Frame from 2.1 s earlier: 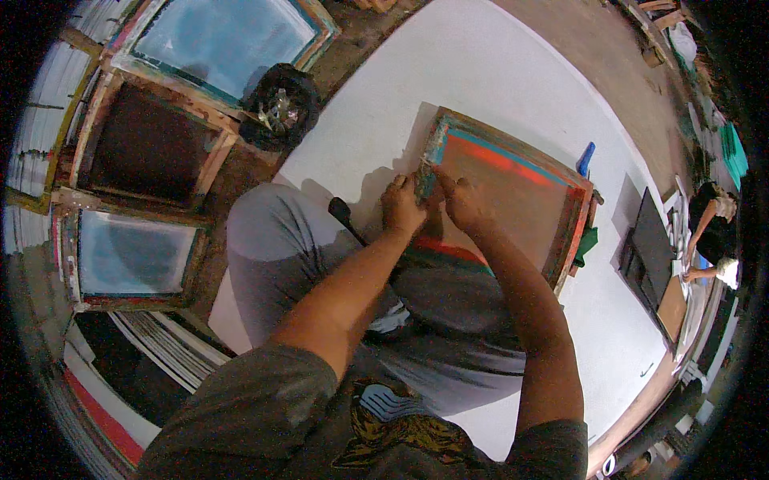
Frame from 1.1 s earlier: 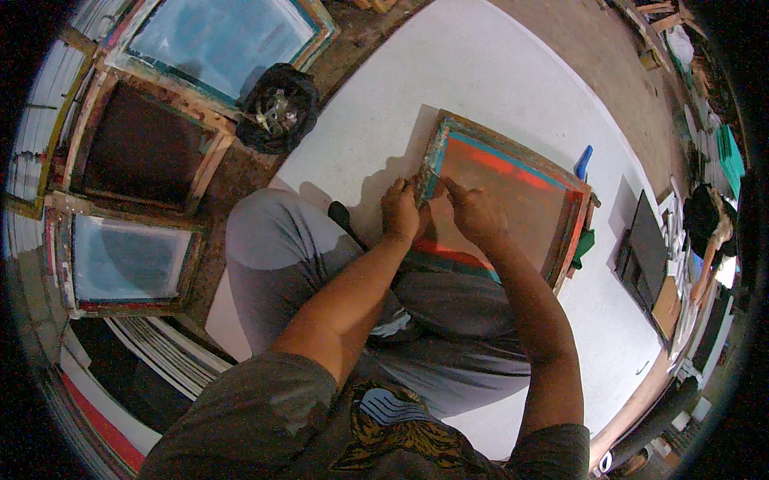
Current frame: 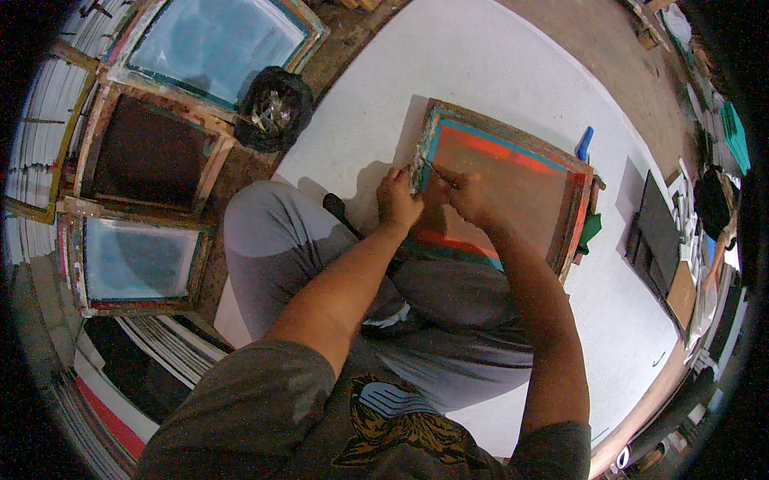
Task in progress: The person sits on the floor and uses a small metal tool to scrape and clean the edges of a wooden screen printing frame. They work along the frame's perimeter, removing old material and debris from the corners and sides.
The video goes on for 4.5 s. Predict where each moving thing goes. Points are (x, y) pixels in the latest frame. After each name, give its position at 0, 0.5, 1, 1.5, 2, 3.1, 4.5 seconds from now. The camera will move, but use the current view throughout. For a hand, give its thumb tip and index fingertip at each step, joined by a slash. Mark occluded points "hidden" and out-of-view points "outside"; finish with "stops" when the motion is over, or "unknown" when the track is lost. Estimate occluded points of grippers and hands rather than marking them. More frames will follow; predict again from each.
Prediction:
wooden screen printing frame with orange mesh: (499, 190) (500, 189) (500, 194) (494, 199) (459, 173) (504, 195) (501, 199)
small metal scraping tool with reddish handle: (442, 173) (444, 176) (482, 186) (464, 207) (442, 232) stops
dark pliers: hidden hidden hidden hidden (551, 209) (603, 229) (427, 188)
left hand: (419, 192)/(410, 168) (421, 192)/(412, 168) (424, 184)/(412, 162) (396, 168)/(386, 147) (348, 133)/(337, 115) (403, 157)/(391, 143) (416, 171)/(410, 168)
right hand: (445, 185)/(436, 167) (447, 182)/(441, 168) (480, 196)/(488, 194) (545, 205)/(553, 199) (544, 230)/(555, 223) (589, 230)/(584, 226) (433, 183)/(428, 189)

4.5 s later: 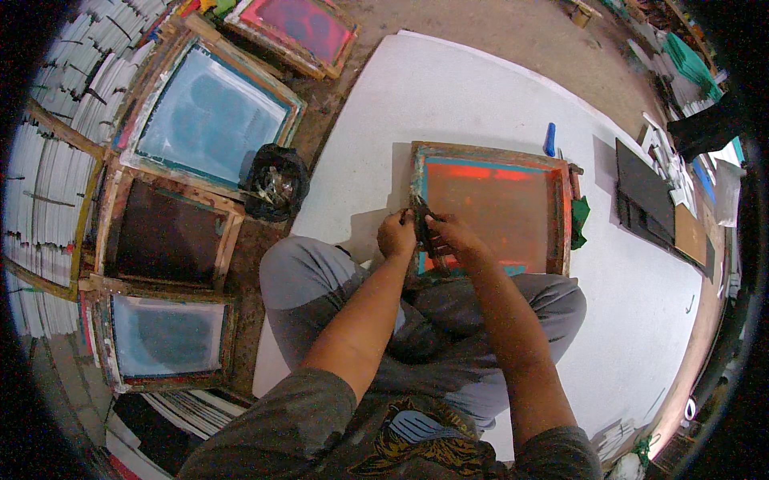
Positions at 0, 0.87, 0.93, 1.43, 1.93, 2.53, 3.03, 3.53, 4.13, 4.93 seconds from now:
dark pliers: (424, 223) (432, 215) (430, 215) (433, 214) (419, 199) (418, 216) (427, 221) (424, 220) (431, 211) (422, 214)
left hand: (411, 212)/(405, 211) (412, 211)/(407, 209) (412, 211)/(407, 210) (411, 209)/(406, 210) (389, 170)/(397, 176) (379, 186)/(378, 193) (398, 199)/(399, 196) (406, 202)/(408, 200) (407, 206)/(411, 201) (402, 190)/(404, 199)
right hand: (428, 217)/(426, 225) (427, 228)/(430, 231) (429, 230)/(432, 233) (434, 228)/(442, 226) (415, 217)/(420, 216) (412, 210)/(411, 224) (426, 213)/(422, 228) (426, 217)/(424, 228) (431, 228)/(435, 236) (420, 225)/(426, 224)

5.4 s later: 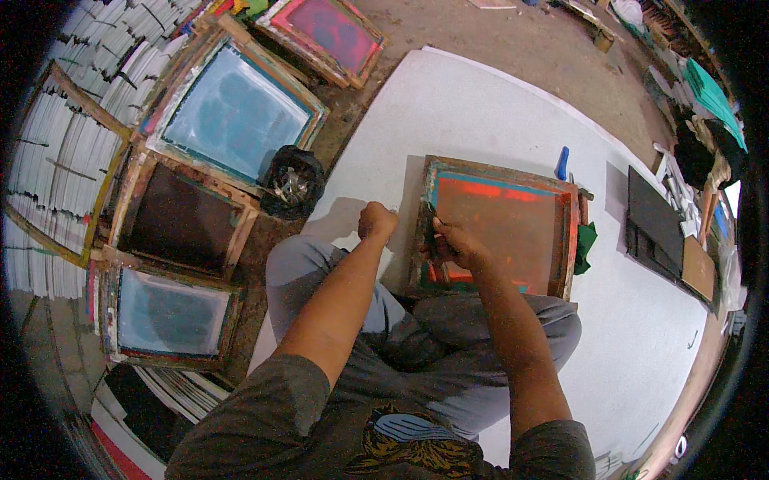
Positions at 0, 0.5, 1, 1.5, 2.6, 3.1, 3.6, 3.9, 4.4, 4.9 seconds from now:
left hand: (395, 215)/(385, 215) (395, 211)/(388, 214) (414, 222)/(417, 217) (411, 223)/(416, 222) (409, 223)/(414, 224) (408, 198)/(413, 205) (389, 205)/(387, 210) (391, 209)/(386, 209) (417, 219)/(414, 215) (415, 214)/(412, 217)
right hand: (435, 219)/(427, 230) (435, 219)/(428, 233) (434, 222)/(430, 233) (434, 238)/(438, 242) (437, 233)/(444, 230) (424, 242)/(431, 244) (425, 218)/(418, 234) (433, 215)/(424, 232) (434, 216)/(430, 227) (434, 239)/(437, 239)

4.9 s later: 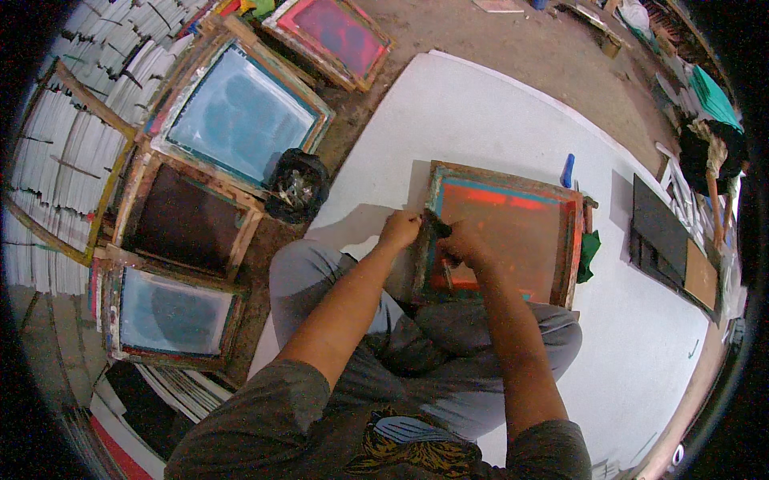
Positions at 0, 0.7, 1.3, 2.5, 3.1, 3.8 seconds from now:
dark pliers: (440, 228) (436, 226) (432, 227) (438, 222) (411, 233) (431, 224)
left hand: (418, 219)/(415, 222) (413, 209)/(412, 215) (415, 213)/(415, 216) (419, 213)/(420, 219) (397, 197)/(404, 204) (389, 203)/(382, 208)
right hand: (436, 245)/(440, 245) (435, 220)/(428, 234) (432, 221)/(426, 234) (437, 238)/(440, 237) (410, 235)/(410, 246) (428, 214)/(420, 226)

